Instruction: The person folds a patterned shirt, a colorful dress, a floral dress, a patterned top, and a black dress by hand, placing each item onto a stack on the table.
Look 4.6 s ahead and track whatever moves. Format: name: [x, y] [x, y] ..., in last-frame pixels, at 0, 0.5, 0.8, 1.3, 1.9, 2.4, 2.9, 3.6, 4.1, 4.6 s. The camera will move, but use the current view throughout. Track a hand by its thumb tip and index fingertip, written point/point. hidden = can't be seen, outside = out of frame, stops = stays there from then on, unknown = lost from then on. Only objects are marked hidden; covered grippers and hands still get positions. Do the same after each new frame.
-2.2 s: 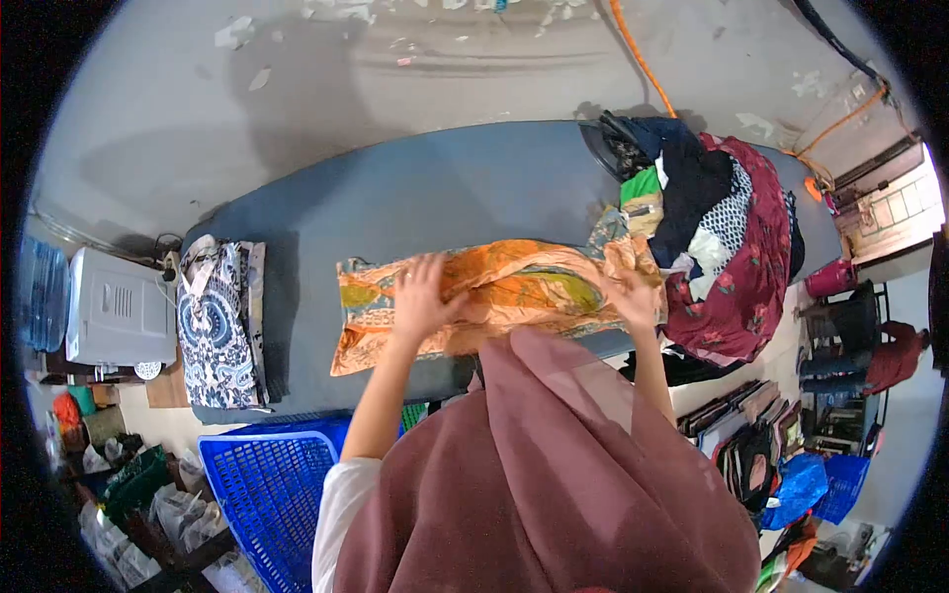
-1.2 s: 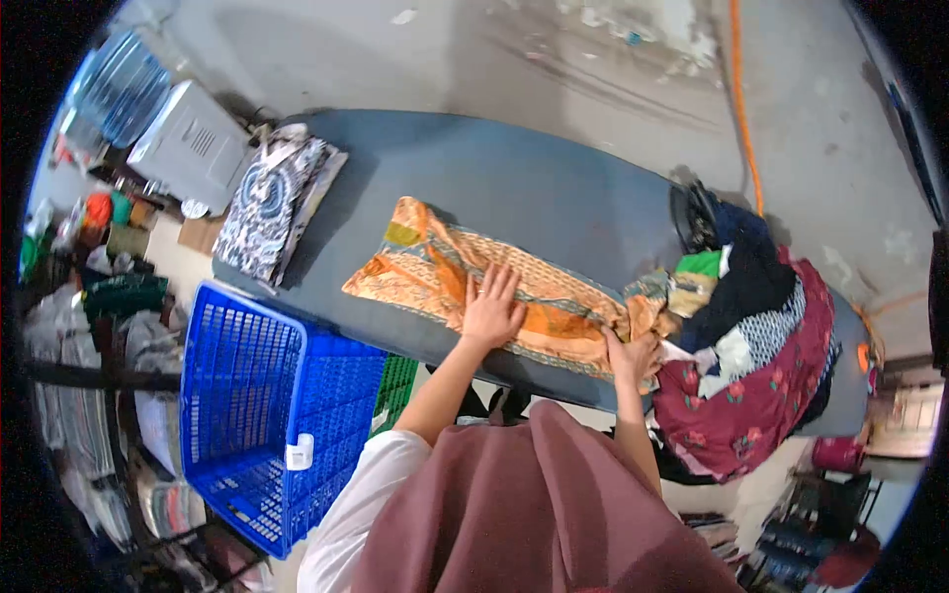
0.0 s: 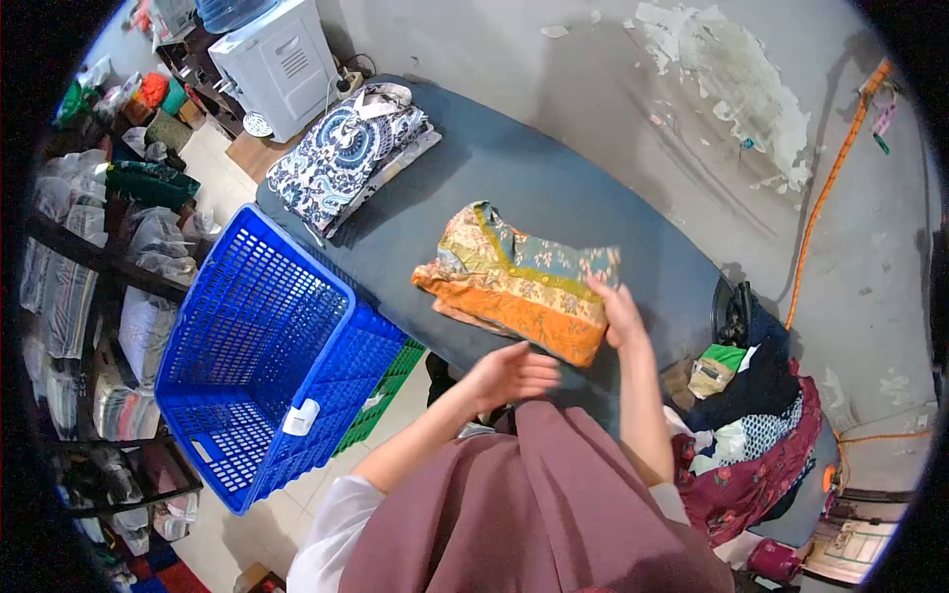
orange multicolored patterned dress: [519, 282] [469, 335] [403, 290] [324, 120] [348, 153] [340, 147] [336, 152] [358, 145] [347, 143] [347, 143]
left hand: [526, 345]/[552, 364] [437, 330]/[479, 334] [370, 273]/[410, 272] [267, 134]/[298, 126] [290, 164]/[287, 156] [305, 124]/[299, 119] [282, 150]/[277, 149] [349, 94]/[339, 101] [370, 75]/[351, 58] [526, 177]/[519, 139]
right hand: [591, 278]/[582, 277] [422, 397]/[434, 346] [452, 256]/[446, 264] [342, 101]/[348, 97] [374, 124]/[399, 113] [327, 90]/[343, 79] [343, 77]/[355, 71] [382, 118]/[381, 94] [527, 308]/[552, 288] [571, 351]/[593, 330]

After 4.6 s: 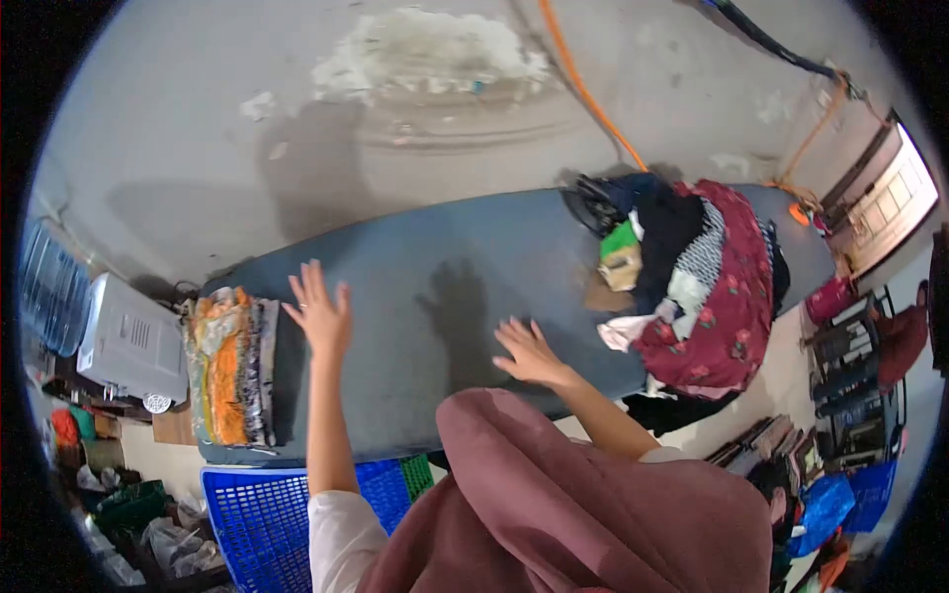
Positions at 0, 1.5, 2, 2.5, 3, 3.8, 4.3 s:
maroon floral dress: [727, 311] [513, 285] [422, 347] [441, 298] [456, 217] [512, 315] [487, 267]
left hand: [343, 285]/[314, 264] [314, 327]/[320, 300] [351, 380]/[315, 381] [271, 298]/[286, 294] [225, 276]/[208, 238] [378, 401]/[361, 411] [185, 393]/[203, 376]
right hand: [498, 362]/[498, 332] [607, 314]/[610, 298] [550, 346]/[568, 313] [684, 212]/[687, 202] [787, 177]/[781, 164] [698, 277]/[705, 259] [566, 309]/[562, 288]

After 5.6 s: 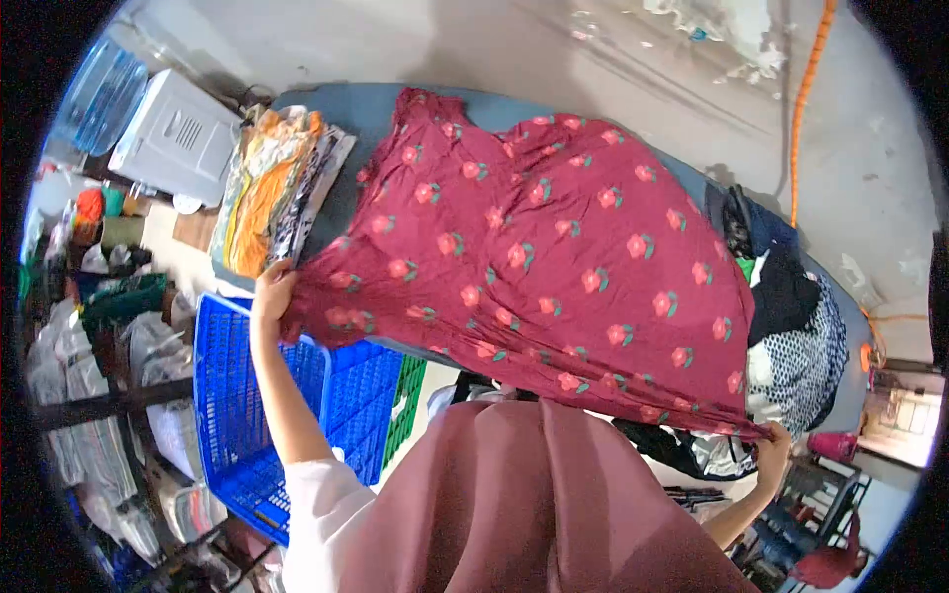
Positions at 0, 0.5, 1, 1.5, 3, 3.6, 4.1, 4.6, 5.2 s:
maroon floral dress: [541, 259] [549, 236] [539, 242] [508, 245] [549, 311] [517, 309] [444, 309] [455, 296] [598, 359]
left hand: [294, 273]/[292, 261] [357, 227]/[313, 205] [297, 272]/[287, 270] [435, 179]/[447, 162] [438, 291]/[410, 266] [502, 318]/[483, 290] [533, 407]/[542, 394] [557, 360]/[576, 367] [474, 326]/[498, 319]
right hand: [759, 444]/[756, 435] [703, 331]/[721, 317] [683, 374]/[681, 364] [603, 201]/[603, 175] [672, 361]/[695, 349] [672, 338]/[691, 334] [565, 287]/[575, 269] [572, 292]/[569, 296] [665, 290]/[662, 273]

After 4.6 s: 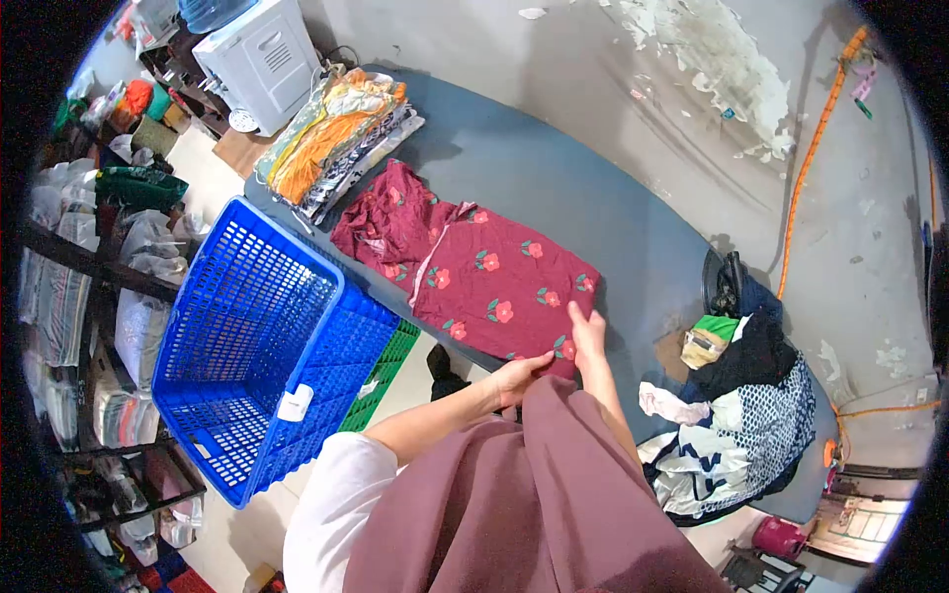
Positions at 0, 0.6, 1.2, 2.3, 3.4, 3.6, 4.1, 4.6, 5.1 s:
maroon floral dress: [474, 274] [613, 358] [522, 304] [303, 113] [292, 104] [293, 121] [317, 135] [326, 138] [324, 144]
left hand: [552, 353]/[566, 367] [494, 290]/[511, 299] [473, 281]/[442, 259] [250, 143]/[274, 138] [314, 97]/[312, 84] [358, 146]/[351, 116] [313, 82]/[309, 76] [350, 110]/[331, 99] [459, 228]/[457, 188]
right hand: [577, 300]/[573, 306] [667, 286]/[665, 278] [564, 310]/[571, 297] [398, 185]/[404, 168] [532, 291]/[543, 273] [513, 275]/[523, 258] [519, 296]/[527, 287] [564, 326]/[573, 317] [741, 418]/[762, 434]

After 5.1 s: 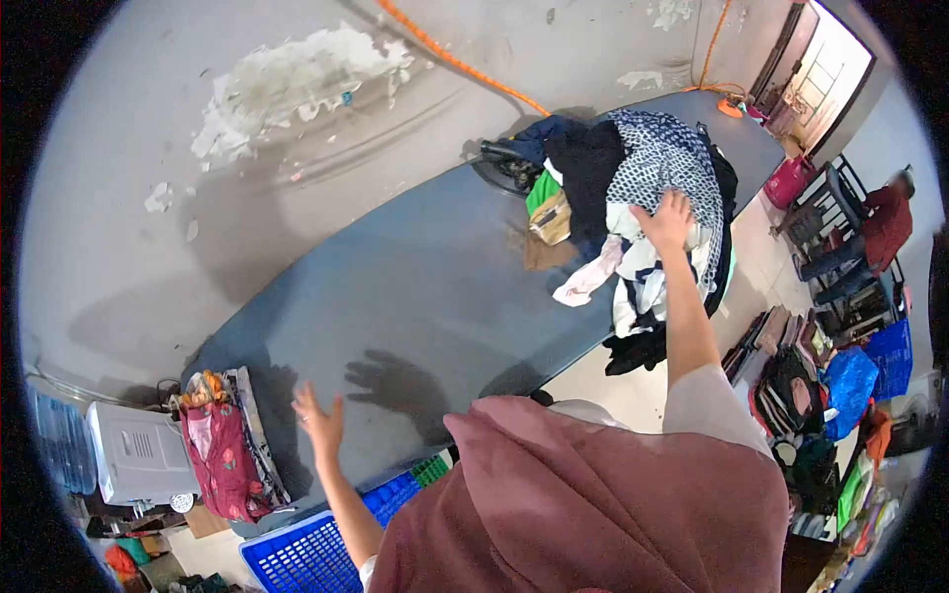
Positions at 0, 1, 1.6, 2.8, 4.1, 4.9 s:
navy and white patterned top: [663, 200] [470, 323] [272, 173] [373, 356] [390, 353] [429, 337]
left hand: [336, 399]/[303, 382] [364, 305]/[358, 288] [92, 348]/[82, 309] [480, 419]/[449, 388] [248, 421]/[244, 418] [381, 553]/[364, 549]
right hand: [636, 209]/[665, 192] [557, 346]/[526, 320] [620, 32]/[618, 5] [441, 296]/[429, 290] [525, 210]/[515, 193] [624, 308]/[611, 296]

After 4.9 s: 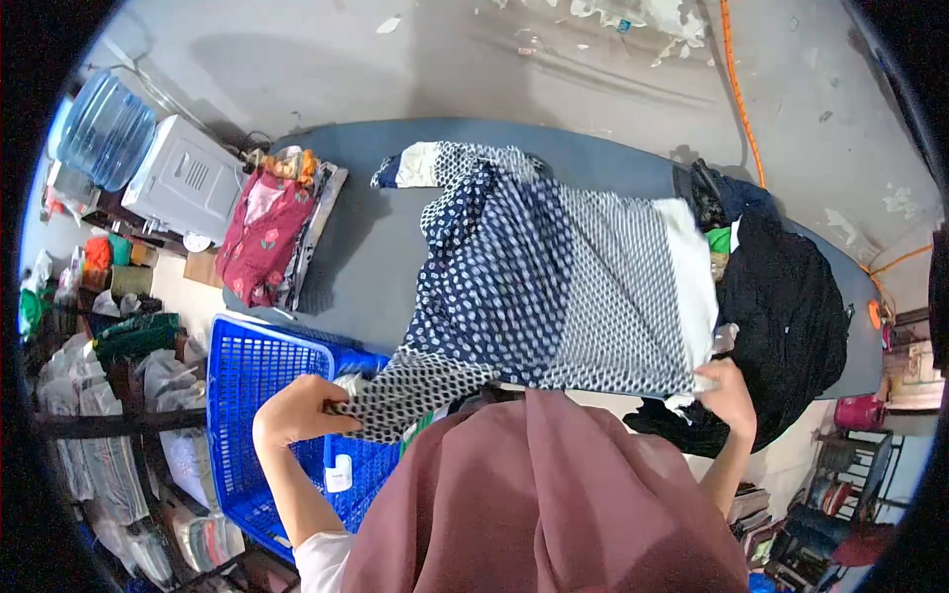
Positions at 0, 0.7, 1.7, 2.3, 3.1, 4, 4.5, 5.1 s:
navy and white patterned top: [549, 282] [554, 269] [513, 280] [506, 260] [511, 271] [514, 267] [512, 251] [495, 298]
left hand: [351, 428]/[337, 413] [436, 247]/[427, 252] [383, 308]/[375, 316] [454, 308]/[429, 281] [405, 312]/[384, 300] [450, 198]/[436, 209] [422, 159]/[424, 151] [440, 235]/[428, 252]
right hand: [700, 395]/[700, 377] [691, 316]/[689, 303] [686, 321]/[689, 316] [575, 198]/[570, 179] [632, 305]/[636, 291] [633, 251]/[639, 244] [657, 253]/[656, 245] [620, 280]/[632, 277]

